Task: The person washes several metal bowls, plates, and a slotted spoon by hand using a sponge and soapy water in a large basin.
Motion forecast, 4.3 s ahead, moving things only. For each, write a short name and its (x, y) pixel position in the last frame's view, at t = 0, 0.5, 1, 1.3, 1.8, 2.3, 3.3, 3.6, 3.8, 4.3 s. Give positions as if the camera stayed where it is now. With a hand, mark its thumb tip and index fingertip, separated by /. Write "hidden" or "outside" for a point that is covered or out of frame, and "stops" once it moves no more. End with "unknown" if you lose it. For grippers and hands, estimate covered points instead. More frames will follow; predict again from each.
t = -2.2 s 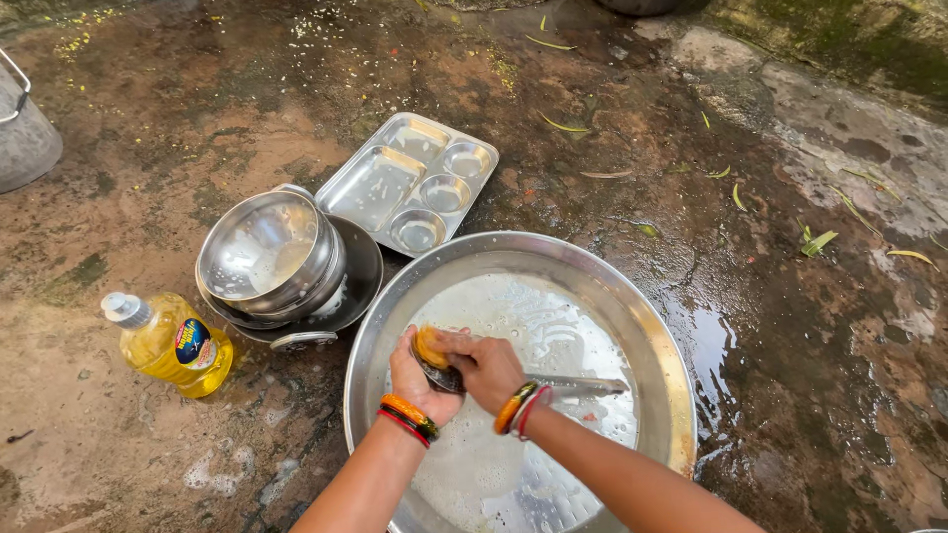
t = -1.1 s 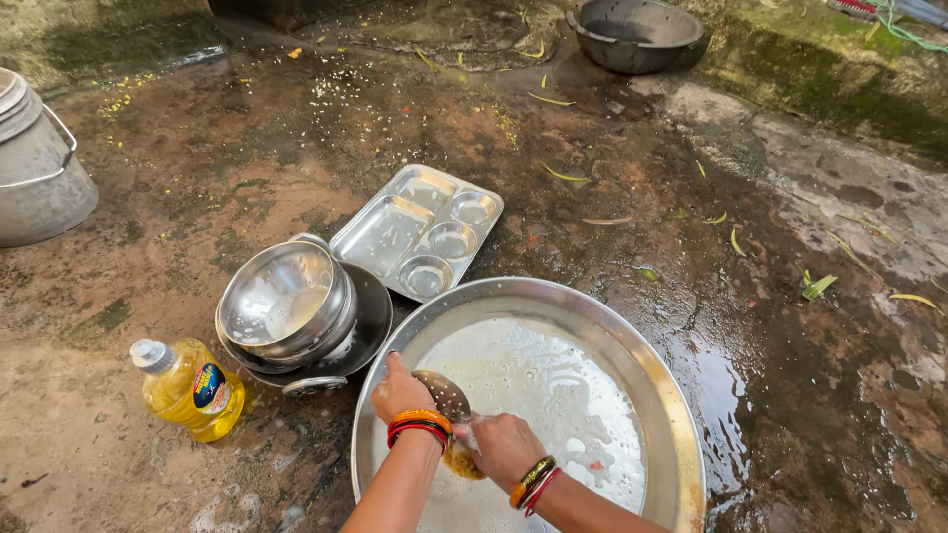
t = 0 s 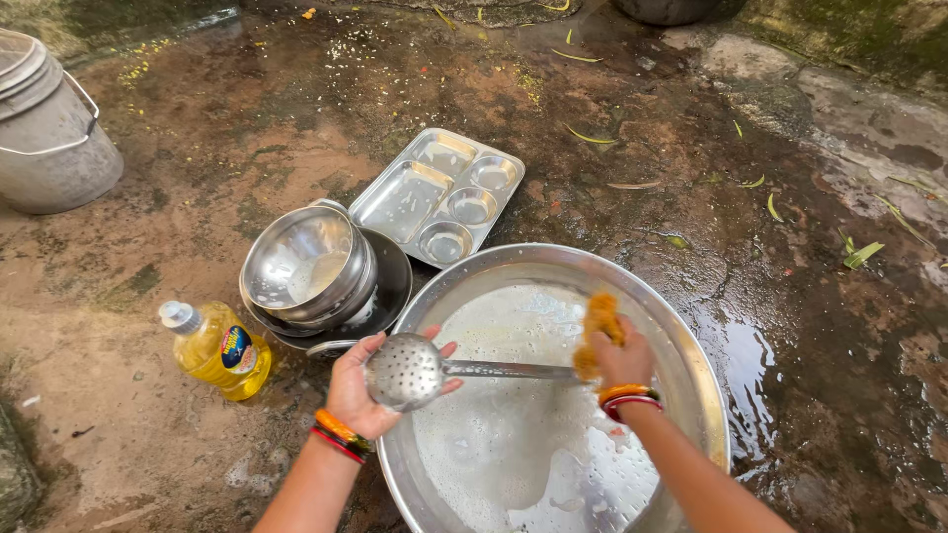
steel slotted spoon: (467, 369) (523, 361) (532, 354) (534, 356) (543, 356) (543, 358) (494, 359) (494, 335) (475, 330) (474, 338)
orange scrubbing sponge: (598, 329) (423, 347) (435, 334) (430, 373) (434, 364) (444, 357) (511, 329) (529, 384) (561, 366) (540, 363)
left hand: (380, 335)/(427, 328) (421, 321)/(478, 311) (436, 317)/(476, 298) (450, 319)/(479, 302) (437, 322)/(466, 311) (451, 318)/(480, 309) (473, 322)/(485, 317) (483, 314)/(479, 300) (415, 286)/(412, 276) (418, 298)/(418, 285)
right hand: (595, 336)/(602, 319) (442, 384)/(428, 351) (443, 376)/(440, 346) (450, 383)/(438, 351) (450, 376)/(436, 345) (462, 375)/(451, 340) (492, 349)/(512, 316) (497, 351)/(507, 371) (536, 356)/(544, 366) (515, 351)/(529, 368)

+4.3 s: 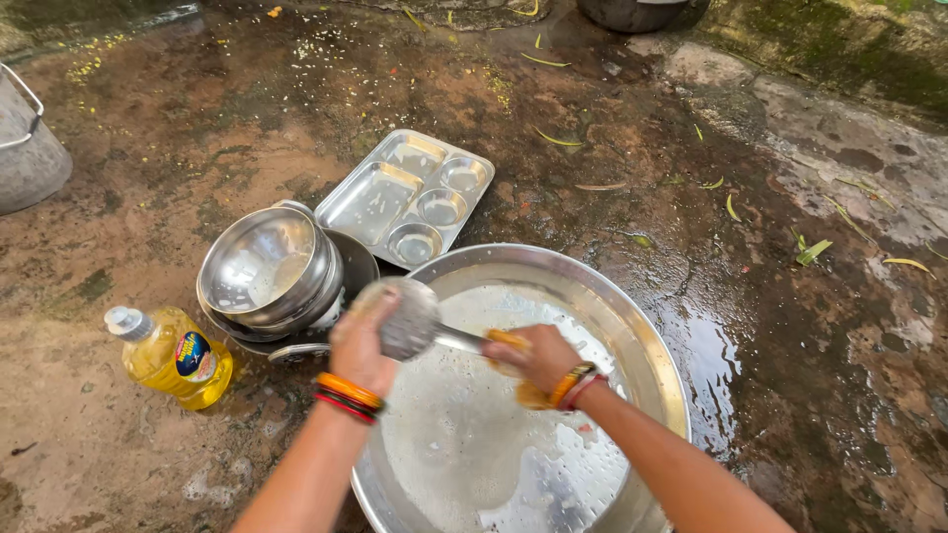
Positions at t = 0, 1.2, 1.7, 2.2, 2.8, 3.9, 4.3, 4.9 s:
steel slotted spoon: (447, 336) (386, 246) stops
orange scrubbing sponge: (512, 360) (424, 320) (540, 331) (569, 357) (569, 357) (569, 357) (569, 357) (539, 337)
small steel bowl: hidden hidden outside outside outside (785, 341) (603, 324) (405, 340)
steel basin full of dishes: hidden hidden outside outside outside (795, 401) stops
left hand: (389, 296)/(389, 283) (408, 279)/(406, 268) (525, 319)/(532, 314) (724, 423)/(727, 425) (790, 452)/(793, 452) (608, 363)/(615, 363) (501, 310)/(542, 319) (393, 308)/(437, 312)
right hand: (488, 348)/(502, 365) (422, 301)/(418, 307) (526, 342)/(545, 329) (776, 456)/(798, 445) (806, 503)/(844, 500) (759, 350)/(772, 316) (573, 354)/(572, 337) (538, 372)/(543, 346)

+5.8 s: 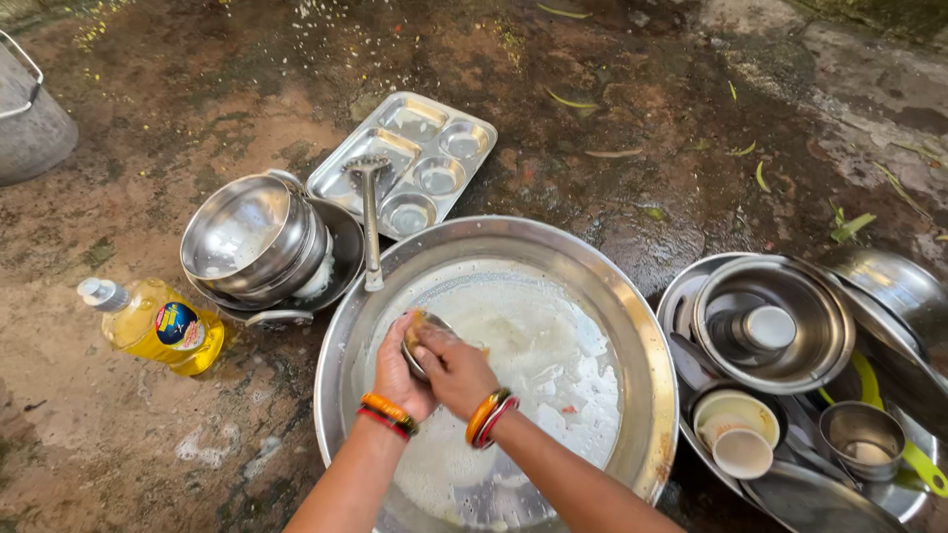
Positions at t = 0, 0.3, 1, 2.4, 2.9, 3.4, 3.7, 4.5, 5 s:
orange scrubbing sponge: (418, 326) (423, 356) (424, 356) (474, 371) (475, 347) (468, 366) (466, 371) (466, 350) (471, 359)
small steel bowl: (424, 346) (420, 360) (384, 379) (444, 347) (432, 335) (435, 350) (431, 353) (424, 341) (441, 344)
left hand: (404, 308)/(421, 312) (423, 326)/(450, 317) (431, 327)/(469, 331) (465, 340)/(472, 332) (454, 316)/(454, 308) (451, 346)/(466, 330) (454, 341)/(467, 330) (441, 325)/(454, 307) (451, 329)/(464, 317)
right hand: (429, 352)/(426, 338) (438, 364)/(436, 355) (432, 361)/(440, 360) (476, 362)/(483, 352) (463, 357)/(461, 348) (482, 368)/(483, 352) (468, 360)/(481, 347) (463, 360)/(471, 353) (461, 364)/(468, 360)

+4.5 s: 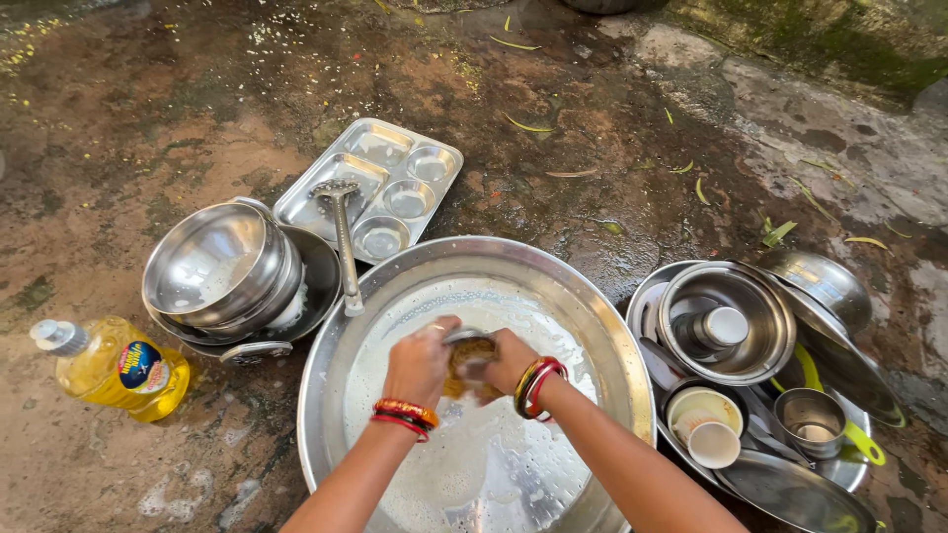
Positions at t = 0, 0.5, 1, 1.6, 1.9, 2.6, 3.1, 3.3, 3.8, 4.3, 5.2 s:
orange scrubbing sponge: (467, 366) (471, 375) (486, 293) (447, 324) (424, 342) (433, 378) (443, 364) (439, 379) (505, 358) (449, 316) (426, 337)
small steel bowl: (468, 357) (475, 362) (418, 381) (397, 341) (410, 362) (431, 359) (435, 367) (431, 369) (435, 361) (458, 367) (455, 376)
left hand: (443, 343)/(454, 324) (451, 346)/(462, 333) (413, 365)/(408, 355) (349, 321)/(391, 311) (379, 327)/(412, 329) (402, 318)/(454, 326) (417, 332)/(441, 321) (396, 331)/(444, 322) (373, 331)/(408, 346) (437, 327)/(464, 321) (477, 383)/(476, 377)
right hand: (466, 377)/(472, 368) (464, 381)/(468, 375) (494, 305)/(494, 284) (410, 400)/(392, 381) (451, 354)/(439, 339) (462, 382)/(439, 380) (441, 383)/(456, 371) (442, 344)/(428, 347) (510, 305)/(501, 328) (460, 311)/(462, 306) (422, 344)/(438, 327)

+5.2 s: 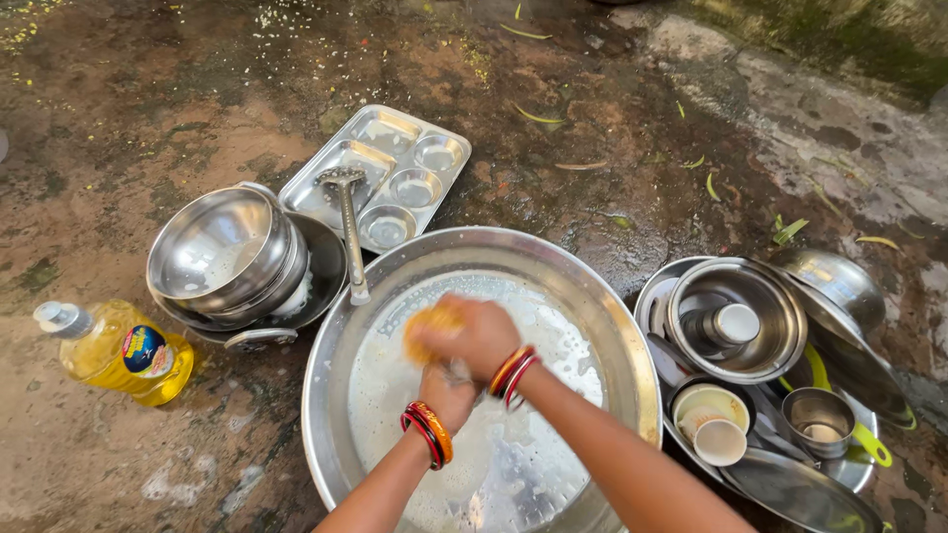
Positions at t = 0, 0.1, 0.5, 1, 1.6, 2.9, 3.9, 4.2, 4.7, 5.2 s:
orange scrubbing sponge: (430, 330) (464, 302) (449, 326) (467, 299) (446, 316) (506, 314) (506, 314) (459, 313) (466, 348) hidden
small steel bowl: (456, 370) (476, 355) (469, 378) (479, 349) hidden (388, 218) stops
steel tumbler: (730, 326) (730, 326) (730, 326) (730, 326) (730, 326) (730, 326) (433, 305) (406, 330) (434, 344) (465, 334)
left hand: (479, 378)/(478, 372) (490, 379)/(477, 369) (491, 390)/(488, 388) (488, 376)/(483, 372) (445, 335)/(474, 337) (481, 272)/(494, 262) (454, 286)/(420, 277) (403, 321)/(400, 306) (414, 326)/(407, 335) (477, 326)/(444, 308)
right hand: (425, 337)/(441, 321) (454, 283)/(450, 296) (438, 329)/(461, 311) (461, 278)/(456, 296) (447, 317)/(462, 314) (592, 295)/(590, 266) (483, 356)/(497, 308) (439, 379)/(441, 333) (476, 321)/(469, 325) (443, 347)/(437, 342)

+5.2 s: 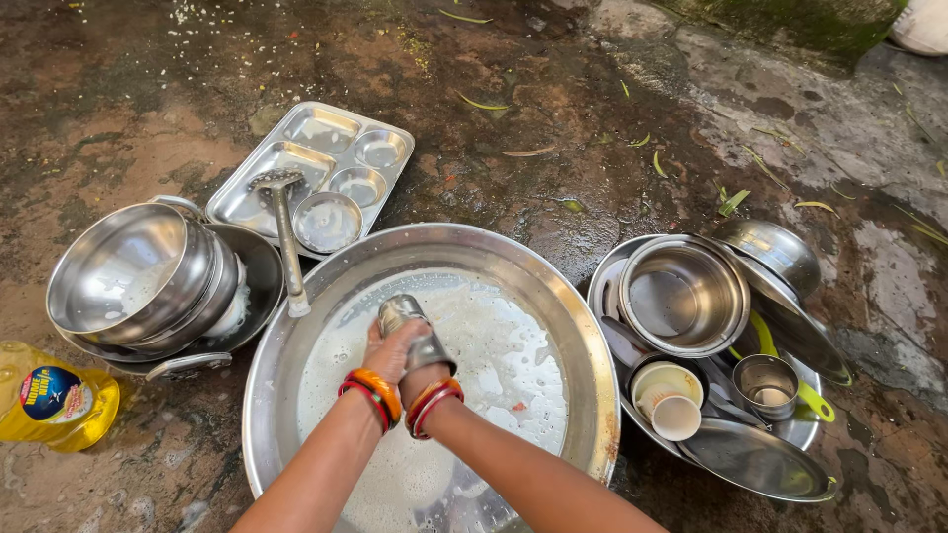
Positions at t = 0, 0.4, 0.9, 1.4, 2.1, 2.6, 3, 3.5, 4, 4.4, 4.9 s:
orange scrubbing sponge: hidden hidden hidden hidden hidden hidden (420, 430) (400, 342) (402, 328) (398, 327) (433, 319)
steel tumbler: (415, 336) (411, 334) (419, 350) (419, 343) (415, 358) (404, 348) (387, 355) (402, 364) (405, 368) (408, 370) (384, 272)
left hand: (424, 327)/(391, 311) (423, 315)/(370, 302) (408, 315)/(416, 314) (424, 315)/(388, 309) (406, 327)/(395, 329) (389, 309)/(388, 313) (330, 314)/(360, 309) (373, 321)/(374, 345) (389, 316)/(391, 347) (385, 311)/(389, 341) (369, 269)/(356, 274)
right hand: (396, 351)/(390, 346) (393, 341)/(387, 333) (404, 357)/(389, 346) (409, 353)/(398, 339) (436, 347)/(424, 332) (407, 384)/(398, 345) (385, 402)/(388, 354) (415, 385)/(424, 325) (393, 405)/(423, 318) (381, 430)/(412, 334) (457, 289)/(445, 320)

